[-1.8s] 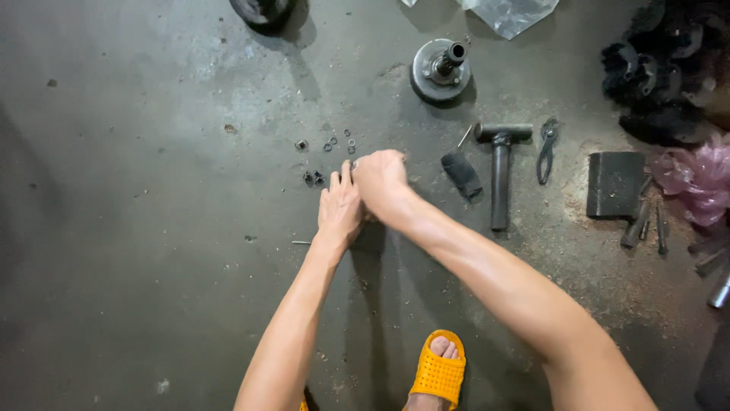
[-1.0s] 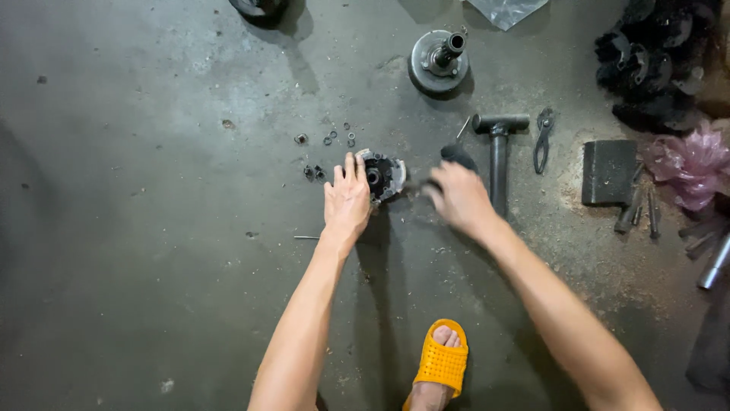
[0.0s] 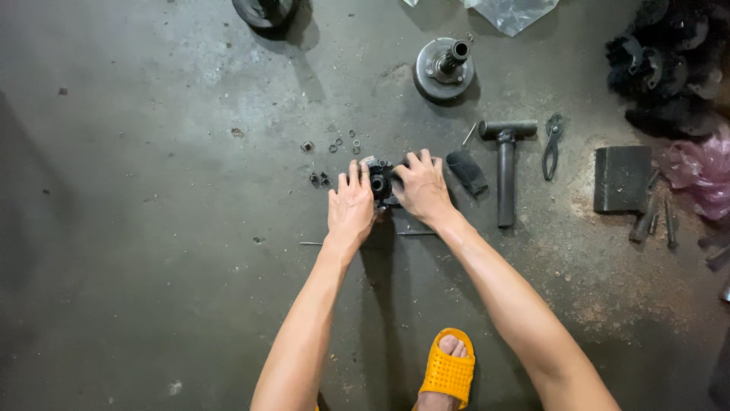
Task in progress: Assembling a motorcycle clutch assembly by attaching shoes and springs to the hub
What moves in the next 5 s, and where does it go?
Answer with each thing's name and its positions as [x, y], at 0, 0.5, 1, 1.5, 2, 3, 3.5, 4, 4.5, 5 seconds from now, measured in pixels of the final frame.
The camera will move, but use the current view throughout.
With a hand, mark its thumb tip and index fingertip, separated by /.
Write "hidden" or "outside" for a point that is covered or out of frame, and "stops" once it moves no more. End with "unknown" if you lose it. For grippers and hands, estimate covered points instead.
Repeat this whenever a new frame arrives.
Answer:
round clutch hub with shoes: [381, 184] [382, 183] [378, 185] [414, 190] [409, 185] [381, 184] [376, 181] [382, 174] [380, 180] [380, 180]
left hand: [373, 212]/[361, 167] [376, 215]/[362, 166] [381, 215]/[363, 164] [433, 236]/[390, 148] [424, 230]/[402, 156] [387, 214]/[362, 156] [381, 210]/[352, 165] [377, 203]/[369, 192] [369, 197]/[355, 165] [369, 202]/[355, 164]
right hand: [394, 184]/[399, 176] [409, 174]/[412, 159] [414, 183]/[412, 158] [430, 184]/[423, 158] [406, 208]/[411, 157] [401, 173]/[415, 154] [396, 167]/[425, 153] [319, 169]/[328, 164] [397, 155]/[394, 143] [395, 171]/[393, 163]

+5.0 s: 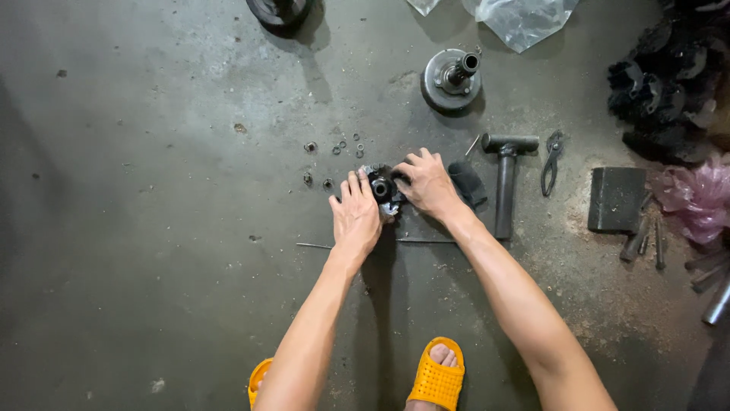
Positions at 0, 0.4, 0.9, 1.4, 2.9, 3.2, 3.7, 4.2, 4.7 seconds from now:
round clutch hub with shoes: [383, 191] [381, 188] [381, 195] [415, 190] [371, 197] stops
left hand: [371, 212]/[359, 173] [385, 219]/[357, 172] [386, 220]/[364, 166] [421, 236]/[398, 156] [317, 150]/[313, 141] [347, 137]/[343, 130] [341, 143]/[338, 137] [355, 209]/[357, 204] [357, 210]/[360, 210]
right hand: [398, 183]/[397, 175] [422, 169]/[427, 146] [412, 181]/[413, 167] [415, 214]/[420, 153] [353, 152]/[355, 146] [382, 137]/[390, 135] [369, 173]/[369, 167] [363, 173]/[366, 167] [367, 170]/[371, 161]

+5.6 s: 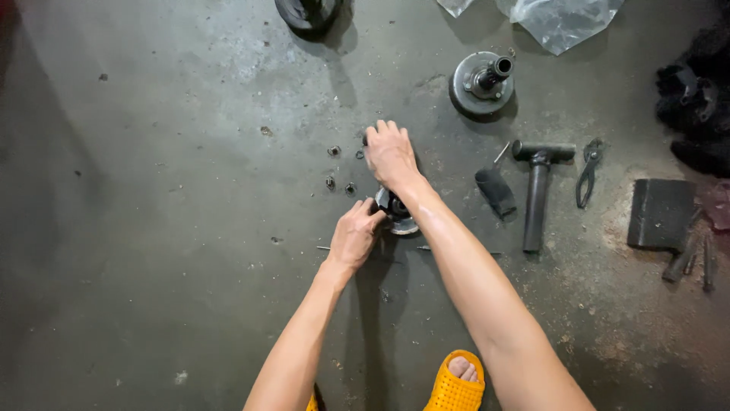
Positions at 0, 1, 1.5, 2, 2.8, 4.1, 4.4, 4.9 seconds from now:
metal slip-joint pliers: [589, 171] [589, 171] [589, 171] [606, 179] [430, 197] [422, 197] [426, 179] [430, 175]
left hand: [378, 218]/[382, 221] [384, 222]/[392, 213] [358, 178]/[360, 173] [360, 171]/[355, 166] [411, 181]/[405, 176] [398, 180]/[397, 179] [405, 186]/[404, 185] [409, 189]/[408, 183]
right hand: [368, 148]/[372, 141] [428, 207]/[438, 204] [421, 217]/[432, 214] [593, 168]/[613, 172] [427, 202]/[419, 210] [412, 204]/[413, 209] [413, 189]/[413, 193] [418, 185]/[421, 194]

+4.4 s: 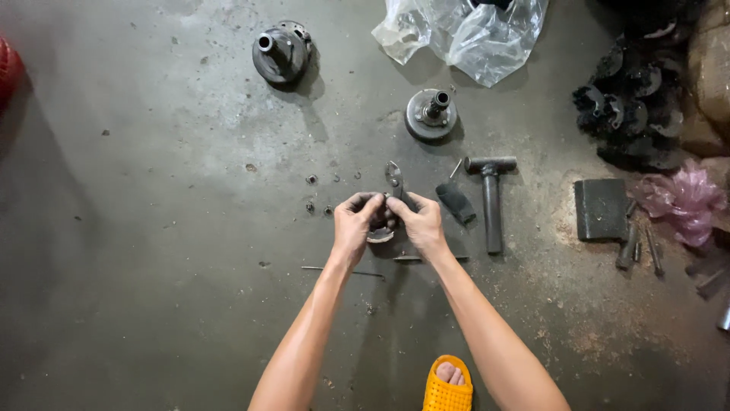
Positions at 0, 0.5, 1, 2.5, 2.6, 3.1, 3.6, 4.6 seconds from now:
metal slip-joint pliers: [398, 190] [400, 185] [408, 188] [417, 232] [415, 215] [403, 211] [411, 224] [413, 195]
left hand: [381, 198]/[380, 198] [385, 202]/[384, 197] [381, 203]/[382, 203] [379, 187]/[377, 189] [382, 188]/[380, 189] [383, 190]/[381, 192] [379, 180]/[377, 178] [400, 210]/[399, 197]
right hand: [389, 201]/[389, 205] [392, 196]/[396, 204] [403, 195]/[404, 206] [416, 227]/[414, 226] [411, 214]/[408, 215] [408, 205]/[407, 214] [415, 217]/[413, 223] [402, 207]/[410, 214]

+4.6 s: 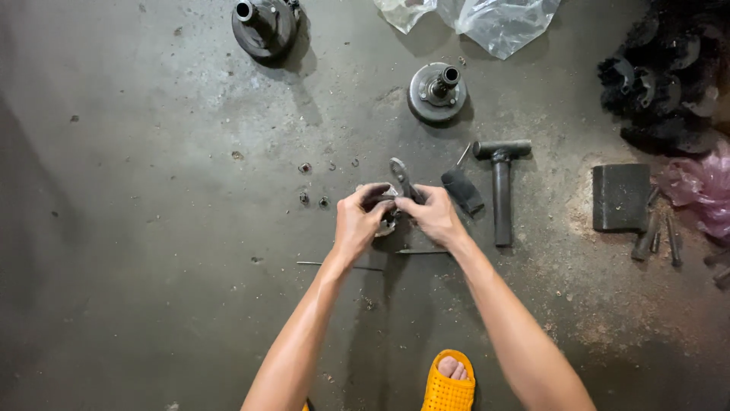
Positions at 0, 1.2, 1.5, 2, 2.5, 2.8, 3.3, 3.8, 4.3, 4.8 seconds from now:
round clutch hub with shoes: [383, 215] [380, 211] [382, 213] [384, 213] [382, 211] [381, 211] [376, 207] [375, 203] [370, 200] [367, 201]
metal slip-joint pliers: [407, 188] [399, 210] [397, 204] [401, 202] [406, 203] [408, 205] [401, 197] [395, 138] [382, 180] [399, 184]
left hand: [393, 205]/[392, 191] [373, 194]/[373, 184] [375, 197]/[377, 185] [380, 198]/[379, 186] [379, 197]/[380, 184] [377, 195]/[378, 184] [373, 196]/[360, 172] [389, 231]/[356, 181] [387, 228]/[355, 178] [317, 158]/[321, 160]
right hand: [396, 200]/[404, 208] [404, 199]/[405, 201] [398, 192]/[400, 202] [397, 194]/[401, 205] [398, 190]/[404, 197] [396, 194]/[406, 204] [390, 192]/[409, 190] [395, 143]/[401, 155] [378, 185]/[389, 191] [392, 204]/[394, 211]

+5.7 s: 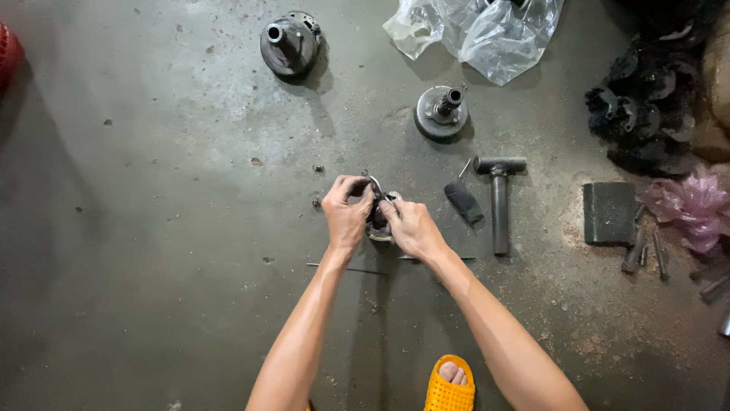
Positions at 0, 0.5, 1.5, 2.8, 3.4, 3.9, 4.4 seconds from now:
round clutch hub with shoes: [381, 218] [381, 218] [381, 218] [402, 224] stops
metal slip-joint pliers: [384, 200] [387, 206] [431, 198] [417, 220] [423, 214] stops
left hand: [370, 186]/[370, 182] [374, 191]/[372, 188] [383, 191]/[383, 195] [394, 216]/[394, 201] stops
right hand: [382, 203]/[389, 224] [388, 205]/[390, 232] [429, 206]/[431, 215] [417, 210]/[420, 218] [414, 216]/[423, 217] [417, 204]/[427, 203] [416, 206]/[427, 204]

